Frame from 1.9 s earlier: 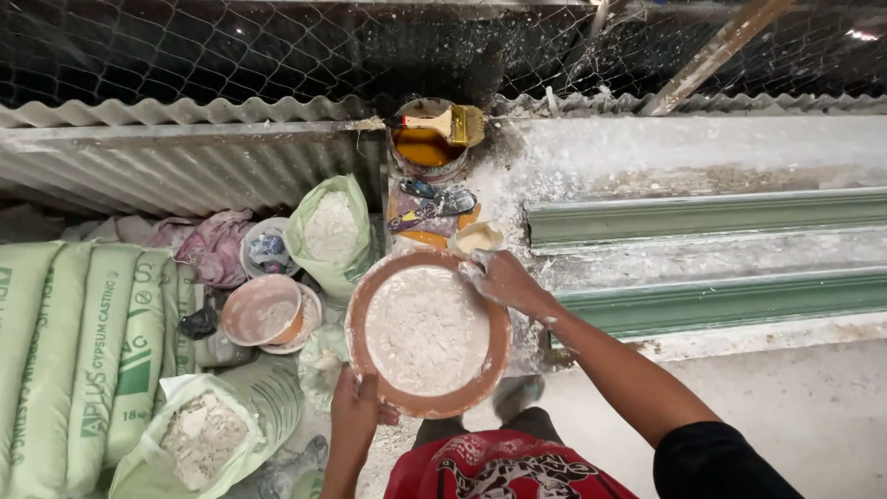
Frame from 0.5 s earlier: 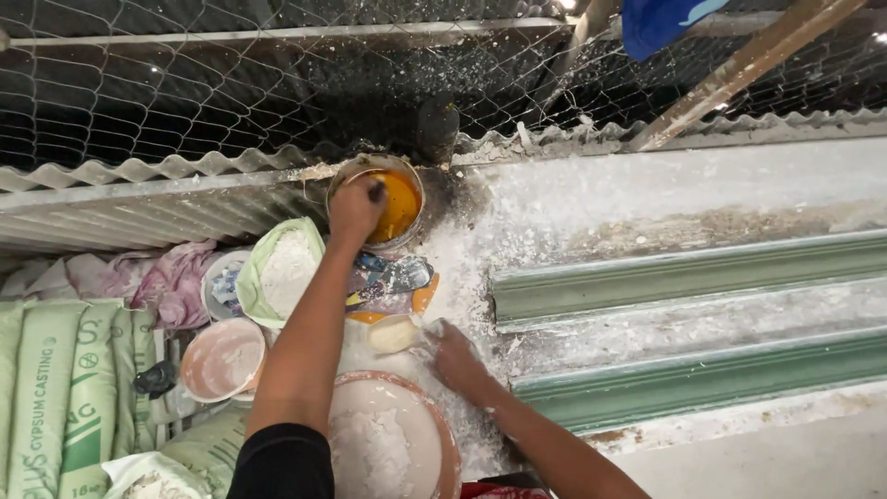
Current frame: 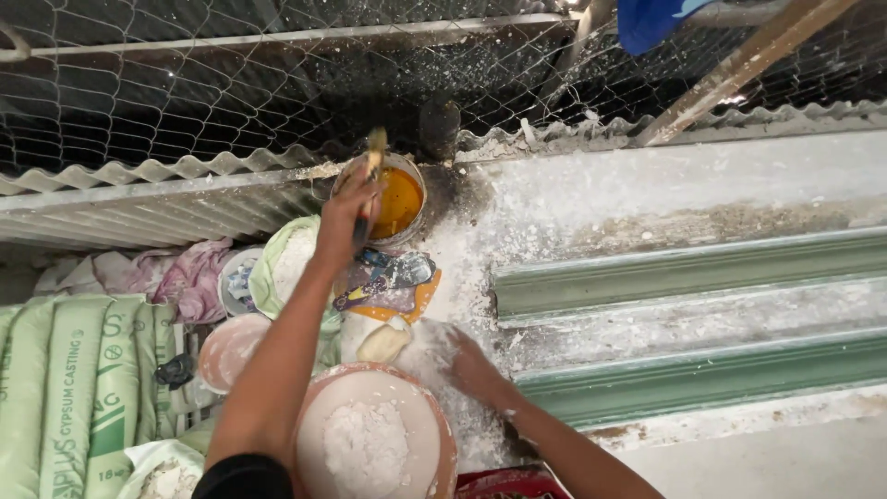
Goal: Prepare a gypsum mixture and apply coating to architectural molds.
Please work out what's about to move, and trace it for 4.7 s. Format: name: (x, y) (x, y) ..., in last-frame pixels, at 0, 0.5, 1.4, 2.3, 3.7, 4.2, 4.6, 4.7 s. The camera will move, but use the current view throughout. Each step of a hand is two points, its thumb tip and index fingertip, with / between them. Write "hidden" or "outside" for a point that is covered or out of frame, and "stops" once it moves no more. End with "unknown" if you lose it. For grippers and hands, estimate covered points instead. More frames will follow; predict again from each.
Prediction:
wide paintbrush with wooden handle: (370, 180) (381, 201) outside outside outside outside outside outside
left hand: (376, 197)/(383, 183) (351, 183)/(360, 174) outside outside outside outside outside outside
right hand: (435, 372)/(447, 371) (523, 405)/(516, 389) outside/(753, 473) outside outside outside outside outside

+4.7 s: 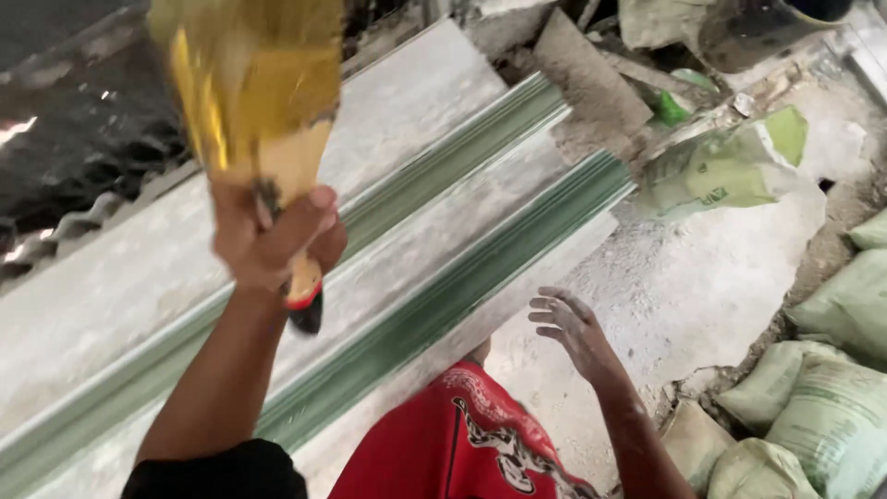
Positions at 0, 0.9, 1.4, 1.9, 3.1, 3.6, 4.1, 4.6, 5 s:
wide paintbrush with wooden handle: (273, 152) outside outside outside outside outside outside outside outside
left hand: (313, 204)/(272, 161) outside outside outside outside outside outside outside outside
right hand: (553, 302)/(541, 289) outside outside outside outside outside outside outside outside

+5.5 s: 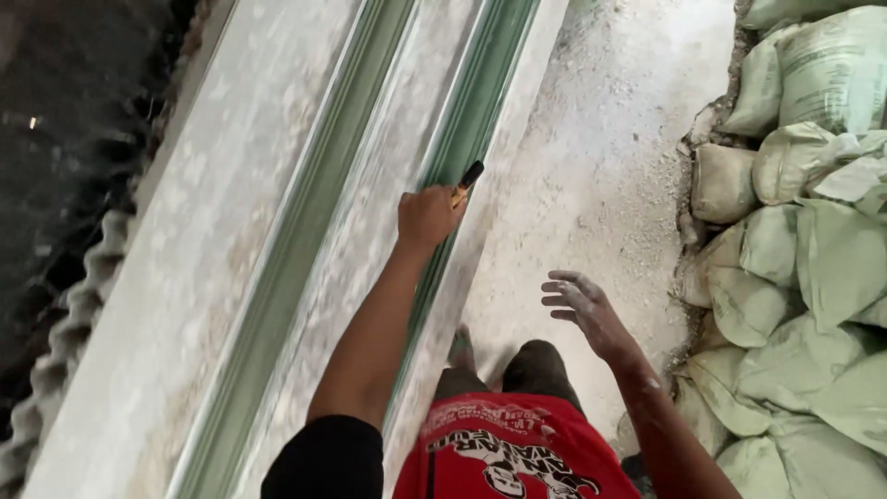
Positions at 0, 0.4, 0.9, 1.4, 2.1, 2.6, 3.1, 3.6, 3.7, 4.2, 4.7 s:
wide paintbrush with wooden handle: (462, 190) (514, 45) outside outside (437, 120) (375, 294) outside outside outside outside outside
left hand: (460, 203)/(446, 199) (513, 58)/(498, 59) outside outside (443, 118)/(436, 104) (382, 293)/(373, 283) outside outside outside outside outside
right hand: (562, 284)/(551, 275) (555, 99)/(550, 99) (546, 3)/outside (538, 26)/(537, 9) (530, 149)/(537, 117) (505, 311)/(505, 284) outside/(443, 488) outside outside outside outside

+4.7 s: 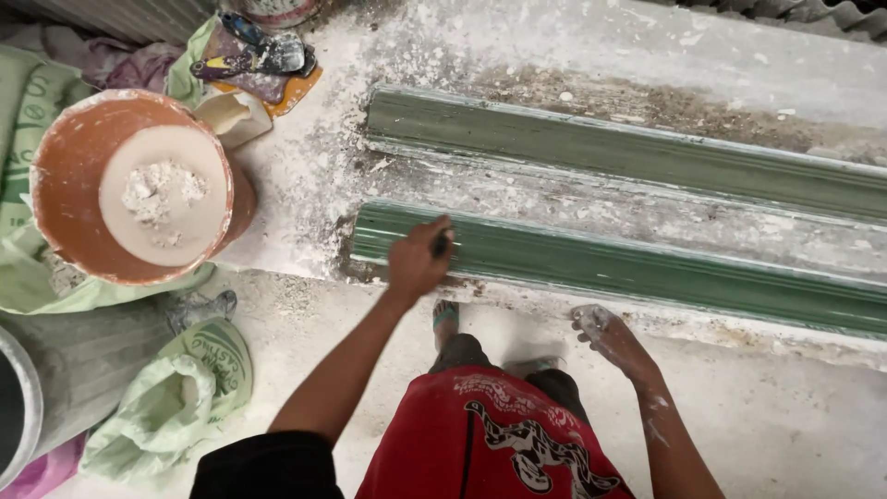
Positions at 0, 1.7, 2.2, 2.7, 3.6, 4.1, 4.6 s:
wide paintbrush with wooden handle: (442, 243) outside outside outside outside outside outside
left hand: (453, 236)/(450, 222) outside outside outside outside outside outside
right hand: (582, 313)/(575, 311) outside outside outside outside outside (752, 380)/(723, 373)

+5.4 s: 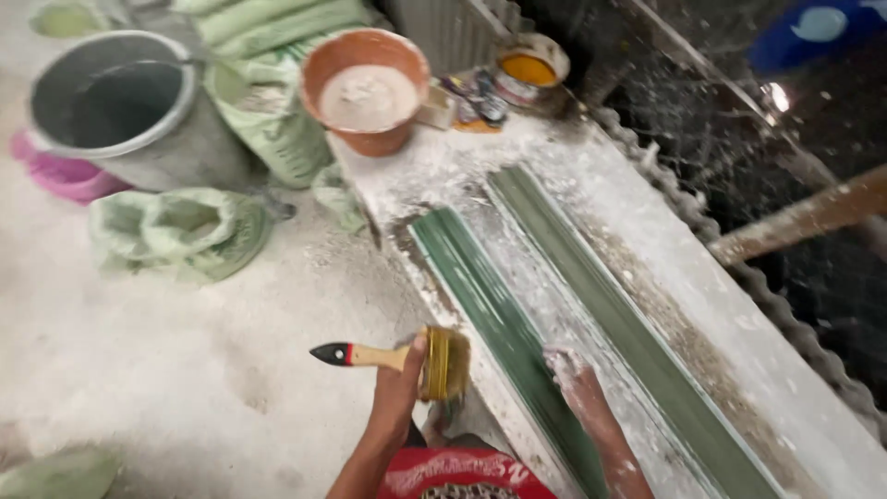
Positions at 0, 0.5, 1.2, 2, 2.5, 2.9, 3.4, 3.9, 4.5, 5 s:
wide paintbrush with wooden handle: (402, 360) (576, 258) (480, 171) (613, 350) (736, 497) outside outside outside outside outside
left hand: (419, 344)/(427, 338) (583, 271)/(598, 260) (473, 167)/(493, 175) (603, 343)/(604, 336) (721, 498)/(718, 473) outside outside outside outside outside
right hand: (556, 360)/(547, 352) (585, 407)/(607, 418) (578, 437)/(605, 451) (574, 413)/(598, 423) (634, 469)/(643, 474) outside outside outside outside outside

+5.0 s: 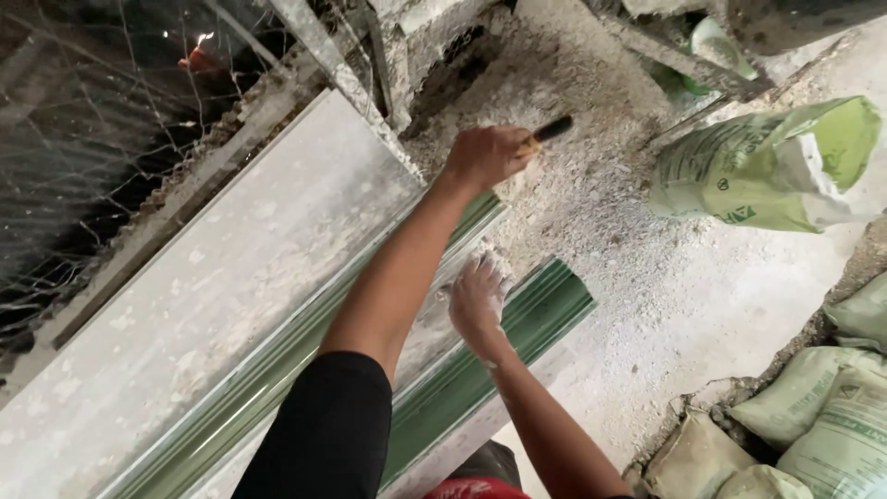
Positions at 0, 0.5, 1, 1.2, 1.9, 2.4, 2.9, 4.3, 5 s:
wide paintbrush with wooden handle: (532, 141) (382, 220) (201, 384) (123, 446) outside outside outside outside outside
left hand: (539, 159)/(534, 141) (395, 229)/(385, 215) (212, 393)/(204, 370) (132, 458)/(128, 444) outside outside outside outside outside
right hand: (458, 292)/(476, 261) (461, 275)/(478, 257) (492, 243)/(503, 203) (382, 290)/(410, 242) (287, 431)/(295, 407) outside outside outside outside

